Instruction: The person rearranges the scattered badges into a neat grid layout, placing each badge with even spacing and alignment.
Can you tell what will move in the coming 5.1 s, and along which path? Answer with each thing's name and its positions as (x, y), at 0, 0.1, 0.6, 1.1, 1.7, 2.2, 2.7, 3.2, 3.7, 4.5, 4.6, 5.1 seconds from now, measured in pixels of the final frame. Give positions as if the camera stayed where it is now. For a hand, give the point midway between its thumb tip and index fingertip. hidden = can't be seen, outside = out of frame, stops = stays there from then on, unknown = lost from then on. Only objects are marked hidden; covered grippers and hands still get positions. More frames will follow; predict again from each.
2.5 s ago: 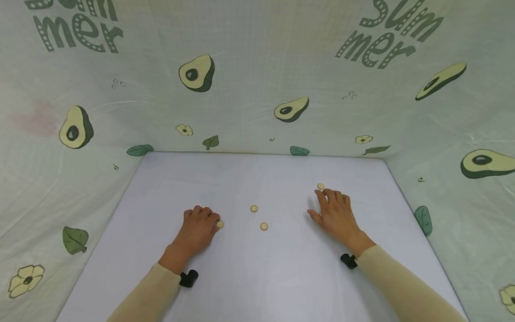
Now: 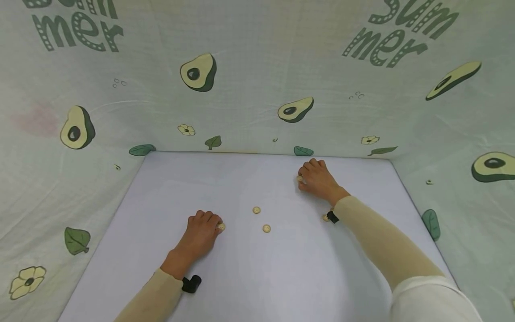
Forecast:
right hand: (304, 180) (303, 180) (302, 180) (301, 180) (300, 182) (302, 181) (326, 193) (337, 210) (331, 220) (330, 221) (330, 221) (327, 211)

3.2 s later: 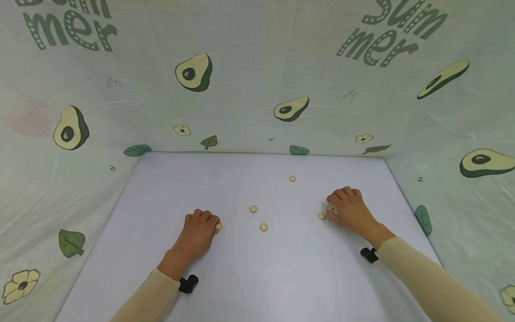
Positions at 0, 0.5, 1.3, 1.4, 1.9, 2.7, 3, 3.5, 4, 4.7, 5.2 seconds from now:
small round cream badge: (323, 216) (322, 215) (321, 215) (321, 215) (317, 207) (305, 191) (299, 183) (289, 179) (273, 176) stops
right hand: (332, 207) (326, 218) (326, 218) (326, 219) (323, 209) (311, 192) (305, 184) (293, 180) (278, 177) stops

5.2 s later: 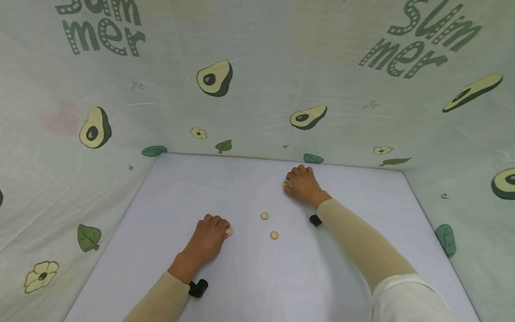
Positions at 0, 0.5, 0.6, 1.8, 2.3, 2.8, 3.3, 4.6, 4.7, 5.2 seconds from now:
small round cream badge: (345, 220) (345, 220) (345, 220) (344, 218) (343, 220) (341, 220) (334, 210) (299, 191) (295, 188) (281, 182)
right hand: (288, 184) (314, 183) (322, 185) (351, 222) (347, 220) (346, 222) (339, 212) (303, 191) (299, 189) (284, 183)

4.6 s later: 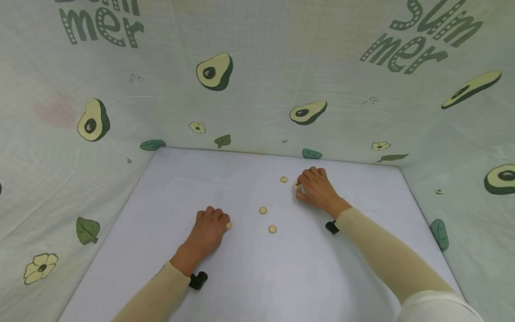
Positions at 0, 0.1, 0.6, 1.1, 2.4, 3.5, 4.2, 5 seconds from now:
small round cream badge: (298, 187) (294, 185) (280, 178) (265, 177) stops
right hand: (302, 187) (298, 185) (283, 179) (269, 178) (286, 178) (351, 202) (348, 207) (342, 203)

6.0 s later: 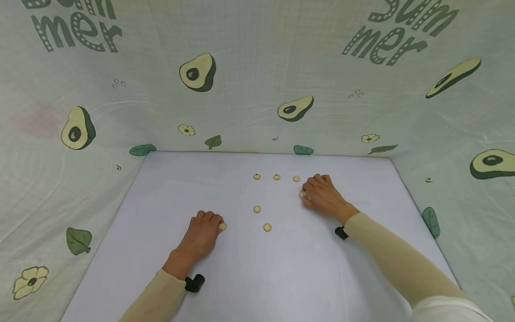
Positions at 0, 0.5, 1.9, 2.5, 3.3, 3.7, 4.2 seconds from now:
right hand: (308, 195) (303, 194) (302, 196) (287, 194) (257, 212) (261, 207) (261, 211)

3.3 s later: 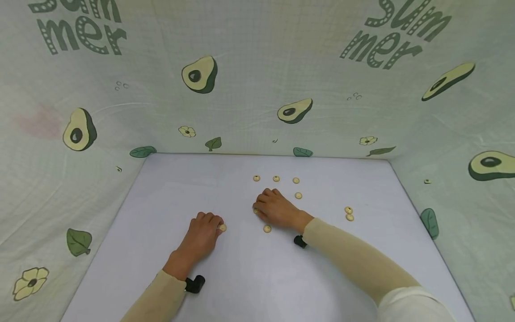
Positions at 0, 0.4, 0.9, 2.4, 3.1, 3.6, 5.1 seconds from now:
small round cream badge: (256, 210) (260, 210) (258, 210) (284, 196) (278, 194) stops
right hand: (256, 213) (261, 208) (261, 212) (287, 197) (280, 194) (279, 194) (331, 192)

